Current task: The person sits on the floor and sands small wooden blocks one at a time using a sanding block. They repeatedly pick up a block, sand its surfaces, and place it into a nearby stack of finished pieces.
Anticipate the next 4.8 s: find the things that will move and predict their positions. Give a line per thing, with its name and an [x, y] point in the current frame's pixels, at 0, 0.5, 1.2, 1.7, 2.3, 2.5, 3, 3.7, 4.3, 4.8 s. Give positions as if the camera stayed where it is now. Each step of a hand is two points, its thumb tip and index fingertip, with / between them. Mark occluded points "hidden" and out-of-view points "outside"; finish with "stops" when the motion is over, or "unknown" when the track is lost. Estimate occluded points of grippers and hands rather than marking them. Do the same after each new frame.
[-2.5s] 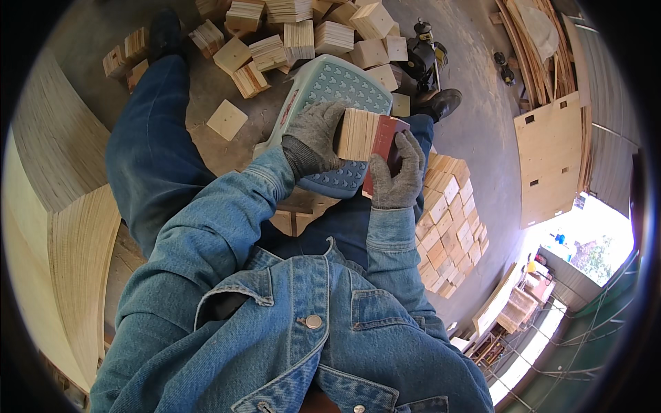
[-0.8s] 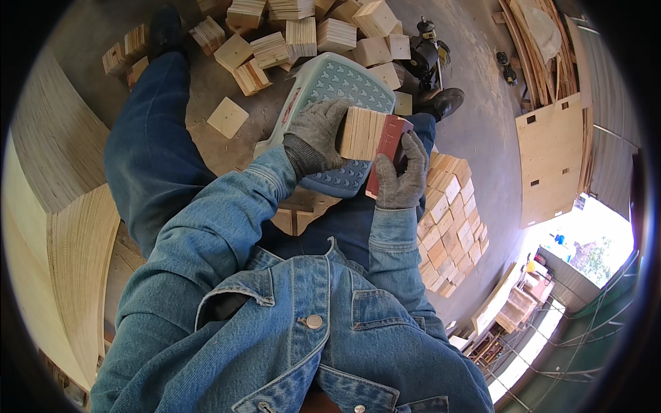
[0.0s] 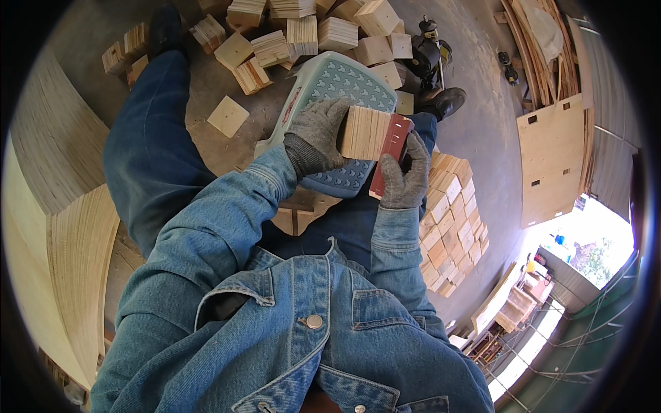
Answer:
red sanding block: [391, 154] [391, 153] [391, 152] [393, 153] [394, 153] [395, 154] [394, 152] [391, 133] [390, 153] [386, 144]
right hand: [382, 157]/[408, 136] [383, 155]/[408, 136] [384, 154]/[408, 135] [385, 155]/[409, 135] [389, 155]/[411, 136] [390, 155]/[413, 134] [388, 154]/[409, 135] [380, 136]/[403, 114] [373, 160]/[397, 132] [369, 152]/[385, 124]

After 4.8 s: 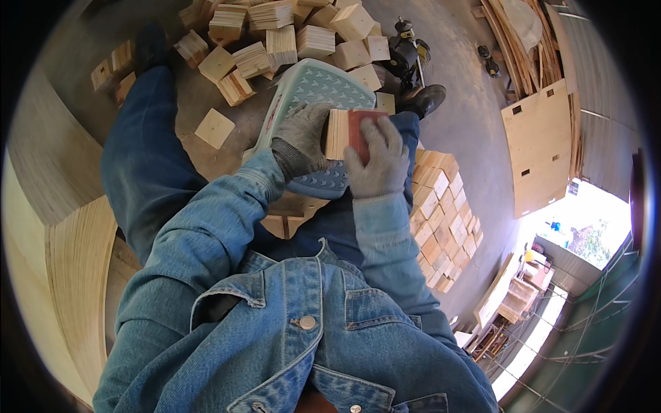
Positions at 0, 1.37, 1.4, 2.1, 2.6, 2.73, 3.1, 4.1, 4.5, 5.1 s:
layered plywood block: [346, 135] [344, 131] [344, 131] [345, 136] [345, 133] [344, 135] [346, 136] [311, 131] [316, 135] [310, 134]
red sanding block: [367, 142] [344, 151] [342, 159] [365, 93] [358, 176] [359, 161] [379, 104] [360, 151] [376, 139] [359, 142]
left hand: [337, 162]/[332, 106] [336, 157]/[334, 108] [336, 157]/[333, 108] [338, 156]/[333, 108] [334, 160]/[332, 108] [334, 160]/[331, 107] [334, 164]/[334, 108] [295, 147]/[303, 100] [301, 154]/[309, 103] [298, 157]/[302, 104]
right hand: [351, 152]/[365, 123] [330, 164]/[340, 133] [327, 179]/[335, 148] [351, 99]/[362, 73] [342, 193]/[354, 166] [346, 177]/[357, 149] [374, 105]/[389, 87] [349, 163]/[369, 133] [366, 147]/[384, 122] [354, 145]/[363, 124]

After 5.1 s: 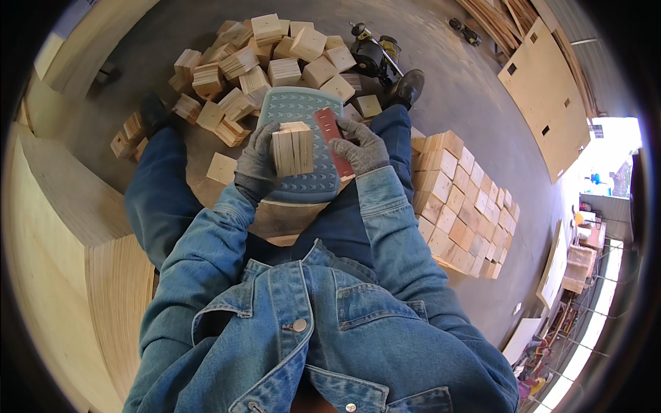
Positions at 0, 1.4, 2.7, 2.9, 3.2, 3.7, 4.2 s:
red sanding block: [335, 142] [327, 161] [347, 163] [350, 170] [340, 172] [347, 167] [346, 167]
left hand: [290, 171]/[276, 125] [291, 183]/[271, 132] [302, 171]/[287, 129] [296, 168]/[277, 120] [313, 151]/[320, 126] [311, 154]/[312, 149] [311, 147]/[309, 142]
right hand: [329, 146]/[335, 126] [322, 162]/[327, 142] [344, 155]/[347, 146] [346, 161]/[350, 150] [342, 161]/[343, 154] [353, 157]/[351, 150] [350, 157]/[350, 150]

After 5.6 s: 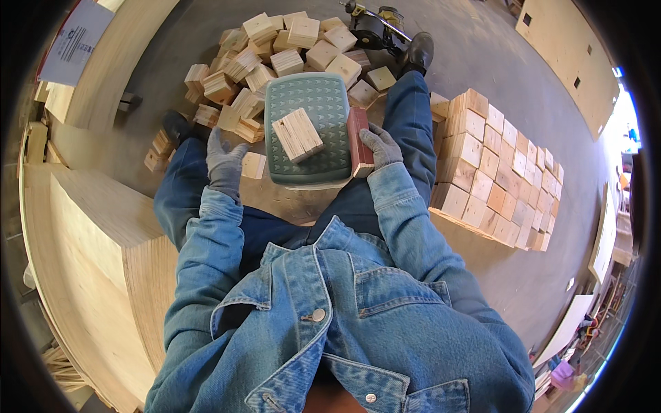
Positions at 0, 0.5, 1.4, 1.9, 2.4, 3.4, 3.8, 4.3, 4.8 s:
layered plywood block: [297, 135] [305, 134] [321, 133] [315, 137] [319, 129] [322, 130] [316, 133] [321, 130] [316, 134]
red sanding block: [360, 141] [348, 143] [315, 120] [302, 119] [311, 151] [319, 163] [300, 98] [321, 165] [293, 100]
left hand: [245, 145]/[218, 127] [314, 167]/[282, 117] [324, 152]/[306, 122] [321, 150]/[302, 120] [323, 150]/[307, 120] [324, 151]/[306, 121] [322, 149]/[299, 116] [323, 149]/[304, 121] [323, 146]/[307, 116]
right hand: [360, 132]/[364, 124] [342, 143]/[352, 124] [311, 139]/[307, 110] [300, 136]/[297, 110] [311, 171]/[301, 143] [319, 185]/[309, 158] [295, 111]/[291, 88] [321, 189]/[309, 161] [290, 113]/[286, 90]

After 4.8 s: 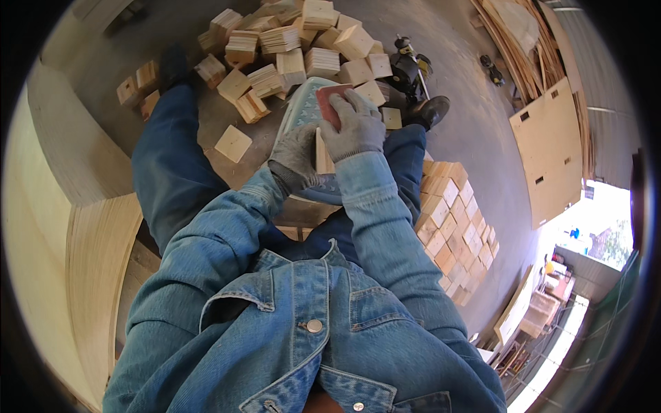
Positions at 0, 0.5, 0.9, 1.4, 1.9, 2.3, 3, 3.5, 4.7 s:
layered plywood block: [329, 151] [333, 149] [316, 149] [314, 142] [300, 144] [327, 147] [331, 150] stops
red sanding block: [336, 113] [340, 184] [345, 101] [337, 177] [346, 104] [346, 179] [350, 148] [335, 133] [337, 116]
left hand: [334, 167]/[331, 130] [330, 171]/[327, 133] [322, 169]/[314, 124] [318, 170]/[310, 124] [306, 166]/[296, 119] [331, 165]/[330, 132] stops
right hand: [326, 124]/[333, 99] [330, 208]/[335, 179] [335, 112]/[343, 93] [320, 201]/[328, 173] [333, 120]/[341, 99] [333, 201]/[340, 175] [338, 164]/[348, 136] [326, 151]/[332, 122] [326, 131]/[333, 104]

